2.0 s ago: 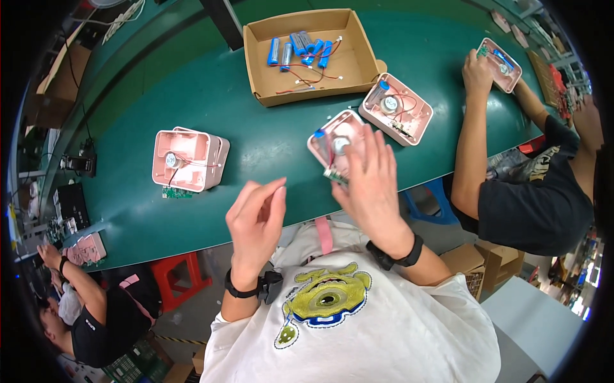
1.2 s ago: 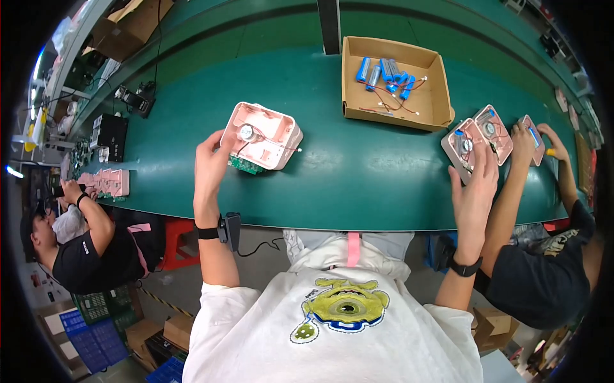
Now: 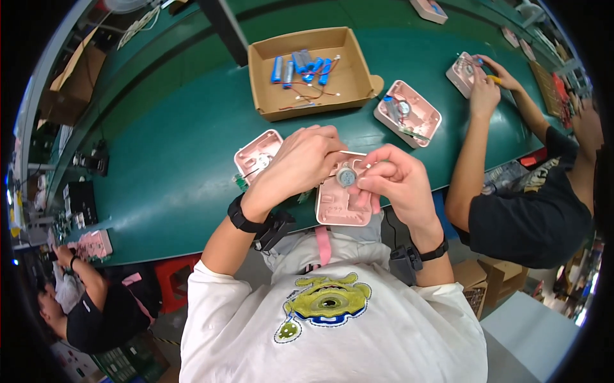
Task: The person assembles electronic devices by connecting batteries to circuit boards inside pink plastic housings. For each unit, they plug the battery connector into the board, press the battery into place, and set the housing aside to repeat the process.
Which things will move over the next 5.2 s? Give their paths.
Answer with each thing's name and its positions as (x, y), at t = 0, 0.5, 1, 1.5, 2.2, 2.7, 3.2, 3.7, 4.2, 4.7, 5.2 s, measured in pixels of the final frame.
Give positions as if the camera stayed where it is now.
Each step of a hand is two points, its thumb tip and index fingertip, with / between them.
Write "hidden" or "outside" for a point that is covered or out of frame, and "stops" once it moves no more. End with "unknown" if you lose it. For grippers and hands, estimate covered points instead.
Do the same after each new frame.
pink housing with speaker and circuit board: (343, 190) (356, 180) (350, 184) (348, 183) (348, 181) (353, 185) (353, 185) (356, 186) (359, 186) stops
blue battery with wire lead: hidden hidden hidden hidden hidden (325, 74) (334, 75) (342, 90) (367, 163) (361, 162) (361, 164)
left hand: (339, 159)/(342, 151) (324, 154)/(322, 144) (320, 185)/(316, 172) (326, 187)/(323, 180) (329, 186)/(327, 179) (332, 189)/(329, 180) (332, 192)/(330, 182) (332, 191)/(330, 182) (329, 189)/(329, 178) (336, 188)/(335, 178) (337, 184)/(332, 181)
right hand: (362, 178)/(357, 172) (369, 166)/(364, 163) (372, 159)/(373, 154) (342, 180)/(344, 177) (341, 179)/(341, 176) (351, 83)/(351, 75) (351, 57)/(348, 54) (364, 60)/(364, 41) (371, 118)/(367, 87) (359, 156)/(358, 134) (353, 181)/(349, 174)

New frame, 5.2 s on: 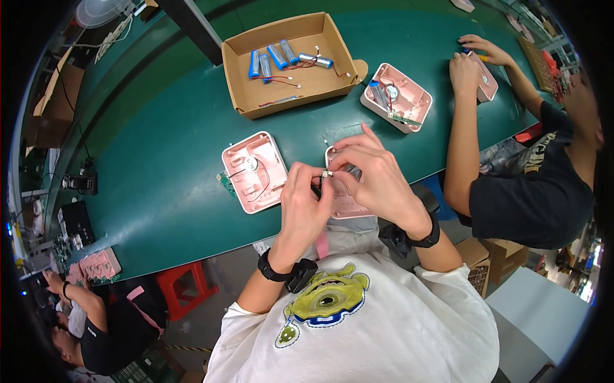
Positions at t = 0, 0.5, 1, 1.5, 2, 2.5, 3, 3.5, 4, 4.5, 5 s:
pink housing with speaker and circuit board: (349, 184) (348, 184) (352, 184) (360, 176) (377, 115) (358, 125) stops
pink housing with speaker and circuit board: (255, 171) (255, 171) (255, 171) (255, 171) (262, 171) (279, 170) (300, 188) (302, 185) (304, 186) (307, 186) (313, 185)
blue battery with wire lead: (348, 158) (349, 159) (350, 160) (355, 156) (372, 105) stops
left hand: (326, 178)/(321, 175) (329, 181)/(325, 175) (332, 182)/(329, 168) (328, 213)/(341, 189) (232, 183)/(221, 175) (255, 178)/(247, 173) (275, 180)/(267, 179) (276, 180)/(269, 174) (281, 182)/(273, 177) stops
right hand: (342, 174)/(337, 167) (344, 174)/(341, 164) (345, 166)/(345, 153) (355, 207)/(360, 164) (387, 144)/(384, 110) (280, 199)/(270, 192) (289, 157)/(289, 154) (288, 171)/(290, 167) (291, 175)/(290, 172) (292, 175)/(287, 173) (327, 62)/(329, 56)

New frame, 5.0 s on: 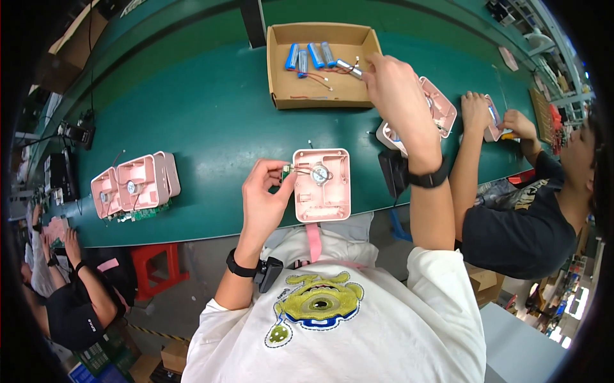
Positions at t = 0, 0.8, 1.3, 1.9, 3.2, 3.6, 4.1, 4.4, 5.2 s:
pink housing with speaker and circuit board: (321, 185) (325, 186) (324, 185) (324, 188) (325, 187) (325, 186) (326, 183) (356, 160) (415, 122)
stack of pink housings: (106, 193) (106, 193) (106, 193) (106, 193) (106, 193) (106, 193) (106, 193) (106, 193) (125, 184)
blue battery with wire lead: (315, 56) (319, 64) (329, 147) (307, 176) (307, 170) (311, 177) (316, 186) (347, 170) (408, 128)
left hand: (293, 176)/(287, 169) (296, 178)/(289, 169) (295, 177)/(291, 170) (297, 189)/(293, 181) (297, 183)/(294, 178) (297, 182)/(294, 177) (310, 195)/(308, 188) (319, 203)/(319, 192) (115, 192)/(116, 187)
right hand: (365, 73)/(367, 68) (338, 41)/(335, 41) (342, 114)/(337, 106) (317, 164)/(311, 161) (310, 182)/(314, 178) (308, 181)/(312, 177) (314, 223)/(331, 168) (350, 194)/(359, 153) (370, 147)/(376, 113)

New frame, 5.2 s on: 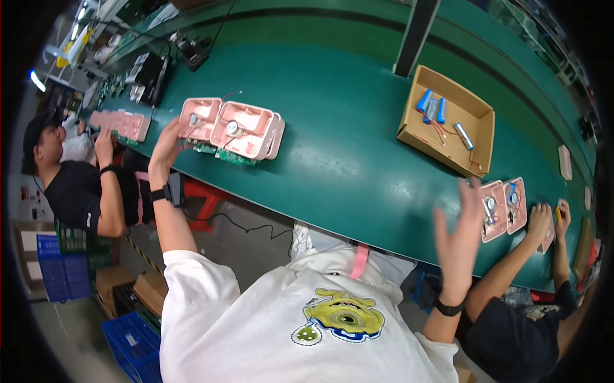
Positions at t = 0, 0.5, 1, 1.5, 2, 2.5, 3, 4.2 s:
pink housing with speaker and circuit board: (243, 130) (278, 151) (305, 170) (305, 168) (318, 188) (378, 221) (396, 231) (398, 229)
pink housing with speaker and circuit board: (273, 137) (312, 167) (309, 165) (306, 163) (301, 160) stops
stack of pink housings: (200, 120) (222, 123) (252, 119) stops
blue battery with wire lead: (464, 136) (464, 136) (464, 136) (466, 146) (480, 227) (429, 266) hidden (436, 245)
left hand: (186, 120)/(190, 117) (216, 130)/(217, 118) (225, 121)/(215, 104) (278, 179)/(269, 185) (282, 174)/(271, 174) (355, 204)/(345, 198) (380, 208)/(369, 201) (380, 207)/(376, 194)
right hand: (443, 212)/(464, 181) (377, 181)/(388, 143) (465, 142)/(466, 142) (497, 114)/(500, 120) (517, 177)/(502, 155) (436, 226)/(432, 206) (428, 247)/(420, 228) (433, 205)/(433, 201)

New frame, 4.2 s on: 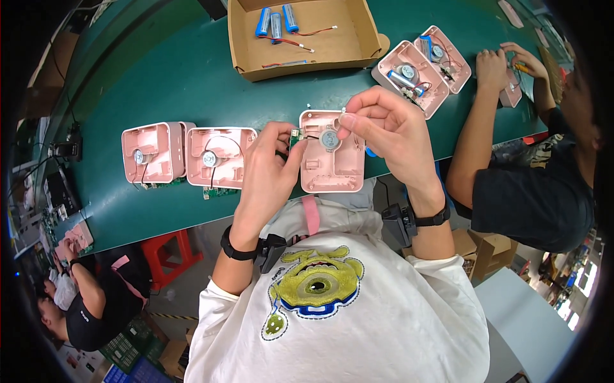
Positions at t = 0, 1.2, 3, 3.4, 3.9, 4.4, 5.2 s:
right hand: (344, 117)/(343, 112) (318, 136)/(319, 131) (357, 112)/(344, 90) (356, 119)/(347, 110) (309, 134)/(309, 126) (310, 137)/(314, 136) (310, 138)/(312, 133)

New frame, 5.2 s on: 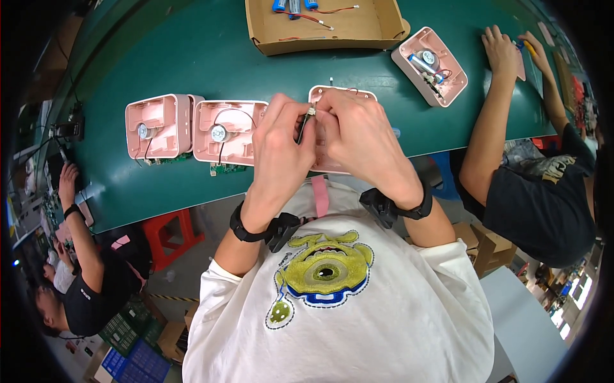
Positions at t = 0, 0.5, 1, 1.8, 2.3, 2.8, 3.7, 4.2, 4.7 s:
pink housing with speaker and circuit board: (341, 129) (339, 136) (336, 134) (351, 125) (399, 95) (410, 85) (441, 67) stops
pink housing with speaker and circuit board: (228, 132) (228, 132) (228, 132) (228, 132) (228, 132) (228, 132) (237, 132) (294, 134) (330, 115)
blue battery with wire lead: (395, 133) (386, 133) (310, 124) (335, 126) (387, 90) (398, 80) (431, 49) stops
left hand: (308, 121)/(310, 108) (318, 132)/(315, 118) (322, 178)/(316, 140) outside unknown
right hand: (325, 117)/(328, 112) (387, 143)/(384, 125) (323, 138)/(316, 115) (336, 165)/(361, 108) (387, 122)/(432, 84) (398, 108)/(442, 74) (276, 111)/(250, 111) (290, 104)/(279, 100) (349, 72)/(343, 69)

